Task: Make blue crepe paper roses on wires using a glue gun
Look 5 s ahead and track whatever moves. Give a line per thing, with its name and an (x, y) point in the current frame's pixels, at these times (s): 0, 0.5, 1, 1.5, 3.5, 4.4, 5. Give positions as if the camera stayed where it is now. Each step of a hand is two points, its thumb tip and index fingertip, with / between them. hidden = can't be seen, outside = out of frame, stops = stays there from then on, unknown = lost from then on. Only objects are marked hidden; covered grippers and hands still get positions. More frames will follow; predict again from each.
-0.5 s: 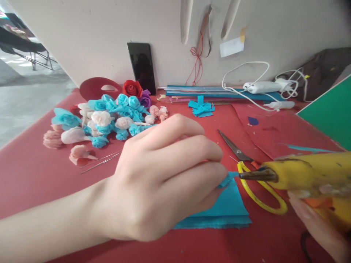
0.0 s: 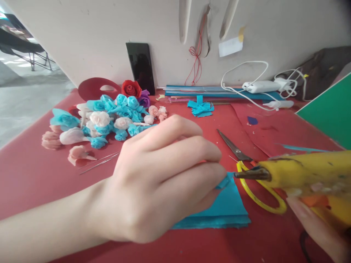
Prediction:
yellow glue gun: hidden (307, 161) (307, 142) (345, 138) stops
blue crepe paper rose: (224, 180) (219, 171) hidden hidden hidden hidden (232, 201)
left hand: (212, 166)/(214, 173) (208, 177)/(203, 183) (204, 169)/(202, 168) (207, 211)/(202, 206) unknown

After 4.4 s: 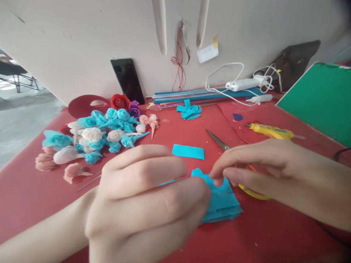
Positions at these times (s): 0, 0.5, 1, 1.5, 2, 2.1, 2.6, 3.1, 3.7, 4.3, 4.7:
blue crepe paper rose: hidden (212, 194) (213, 192) (209, 194) (207, 194) (208, 193) (207, 193) (206, 184) (205, 175) (202, 169) (201, 167)
right hand: (219, 172)/(213, 183) (208, 200)/(206, 200) (206, 207)/(207, 200) (211, 199)/(213, 194) (209, 196)/(212, 197) (209, 197)/(210, 197) (210, 193)/(216, 196) (210, 186)/(216, 191) (206, 181)/(208, 183) (205, 175)/(206, 177) (202, 171)/(204, 172)

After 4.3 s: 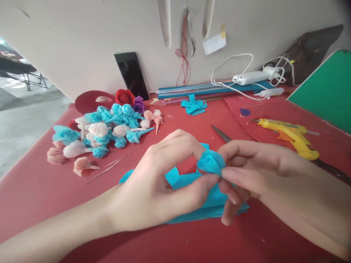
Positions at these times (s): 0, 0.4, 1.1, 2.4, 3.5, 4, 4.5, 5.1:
blue crepe paper rose: (211, 163) (209, 161) (212, 152) (210, 152) (219, 135) (213, 158) (207, 162) (203, 162)
left hand: (213, 178)/(211, 179) (210, 176)/(213, 176) (204, 166)/(216, 168) (213, 165)/(214, 167) (201, 153)/(196, 162) (215, 176)/(217, 151) (213, 175)/(214, 155) (207, 171)/(207, 161)
right hand: (214, 169)/(215, 170) (211, 164)/(212, 166) (215, 157)/(217, 159) (212, 155)/(218, 159) (223, 139)/(230, 154) (216, 162)/(214, 161) (210, 167)/(208, 167) (215, 165)/(208, 163)

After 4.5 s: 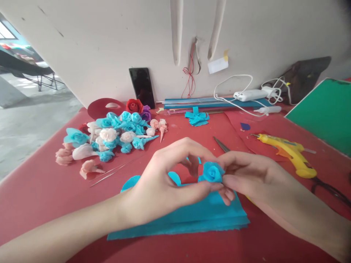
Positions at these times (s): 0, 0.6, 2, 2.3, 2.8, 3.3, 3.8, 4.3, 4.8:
left hand: (217, 185)/(219, 167) (212, 181)/(212, 172) (220, 187)/(214, 175) (219, 185)/(216, 174) (217, 185)/(214, 174) (216, 182)/(214, 167) (215, 179)/(215, 163) (212, 172)/(216, 167) (216, 183)/(214, 155)
right hand: (214, 178)/(213, 178) (219, 176)/(214, 174) (218, 177)/(215, 170) (220, 176)/(214, 170) (226, 177)/(214, 175) (235, 173)/(219, 174) (237, 176)/(223, 174) (233, 174)/(218, 172) (237, 170)/(219, 168)

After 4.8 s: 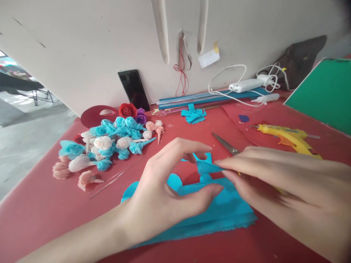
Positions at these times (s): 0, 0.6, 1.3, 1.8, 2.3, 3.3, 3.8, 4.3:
blue crepe paper rose: (208, 168) (208, 173) (208, 174) stops
left hand: (215, 185)/(211, 155) (216, 183)/(213, 164) (214, 181)/(214, 170) (216, 182)/(214, 173) (213, 181)/(211, 171) (215, 183)/(215, 171) stops
right hand: (237, 169)/(217, 168) (226, 174)/(216, 182) (223, 175)/(212, 176) (221, 175)/(214, 178) (222, 175)/(213, 178) (217, 176)/(210, 180) (216, 184)/(214, 182) (217, 184)/(214, 181)

